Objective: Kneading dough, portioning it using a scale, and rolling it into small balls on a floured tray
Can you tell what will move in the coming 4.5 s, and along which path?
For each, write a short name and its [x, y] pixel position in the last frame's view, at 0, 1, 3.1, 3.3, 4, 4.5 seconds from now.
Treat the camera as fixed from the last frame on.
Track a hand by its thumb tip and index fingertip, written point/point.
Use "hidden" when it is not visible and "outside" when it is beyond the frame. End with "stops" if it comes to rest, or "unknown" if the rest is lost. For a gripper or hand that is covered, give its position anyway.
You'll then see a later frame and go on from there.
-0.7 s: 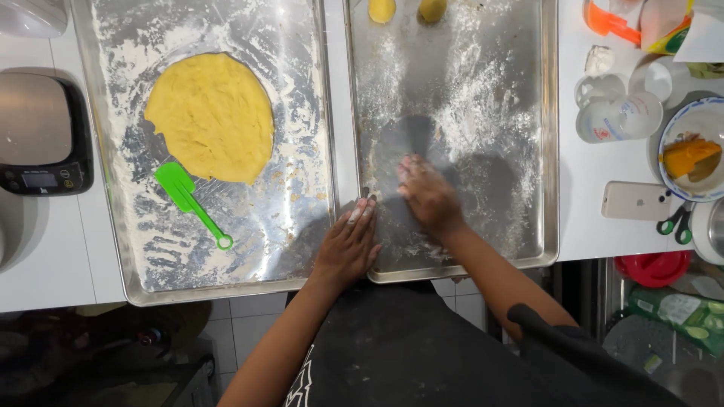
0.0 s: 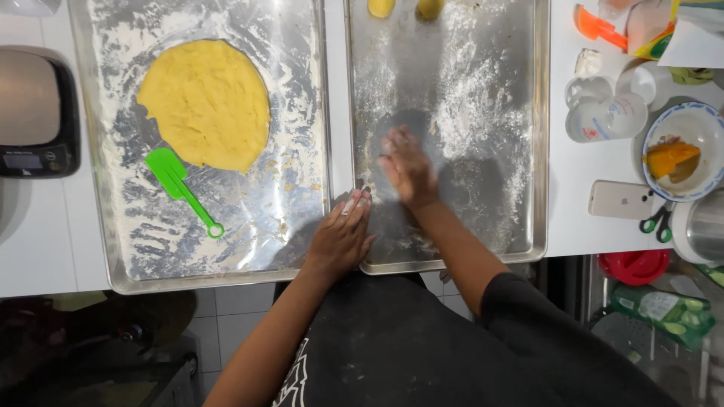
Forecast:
small yellow dough ball: hidden [406, 179] [478, 5] outside stops
left hand: [379, 235]/[374, 202] [402, 171]/[382, 146] unknown
right hand: [386, 169]/[388, 150] [416, 202]/[421, 166] [469, 9]/outside outside [215, 242]/[218, 221] [198, 207]/[202, 205]

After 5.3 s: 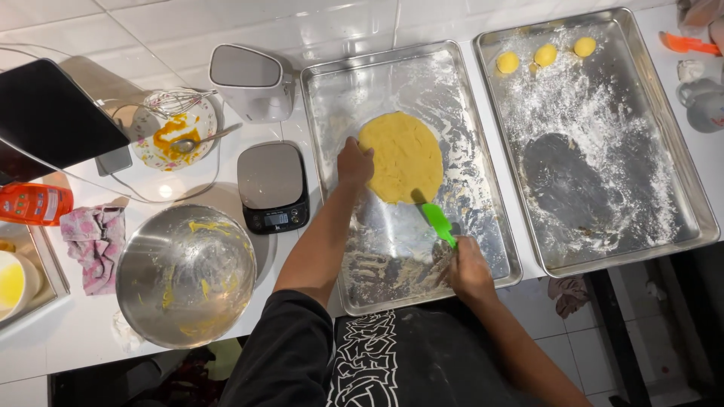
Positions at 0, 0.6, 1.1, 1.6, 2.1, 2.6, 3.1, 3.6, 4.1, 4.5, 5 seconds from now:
green plastic spatula: [441, 226] [395, 174] [358, 169] [361, 176] [353, 159] [405, 195] [476, 230] [490, 246] [491, 238] [483, 233] [410, 249]
wedge-shaped piece of yellow dough: hidden hidden [340, 150] [339, 147] [335, 155] [297, 163] [273, 171] [273, 172] [265, 171] stops
left hand: [372, 150]/[357, 147] [369, 153]/[353, 153] [342, 156]/[337, 156] [339, 154]/[333, 154] [339, 160]/[332, 159] [301, 170]/[296, 161] [267, 174]/[263, 162] [265, 176]/[264, 173] [256, 153]/[252, 141] [360, 198]/[357, 192] [326, 238]/[323, 231]
right hand: [453, 256]/[450, 251] [396, 198]/[398, 203] [363, 194]/[365, 198] [368, 204]/[373, 206] [354, 184]/[361, 185] [403, 224]/[410, 229] [474, 257]/[477, 270] [487, 276]/[487, 288] [490, 269]/[493, 283] [488, 266]/[495, 270] [612, 238]/[624, 231]

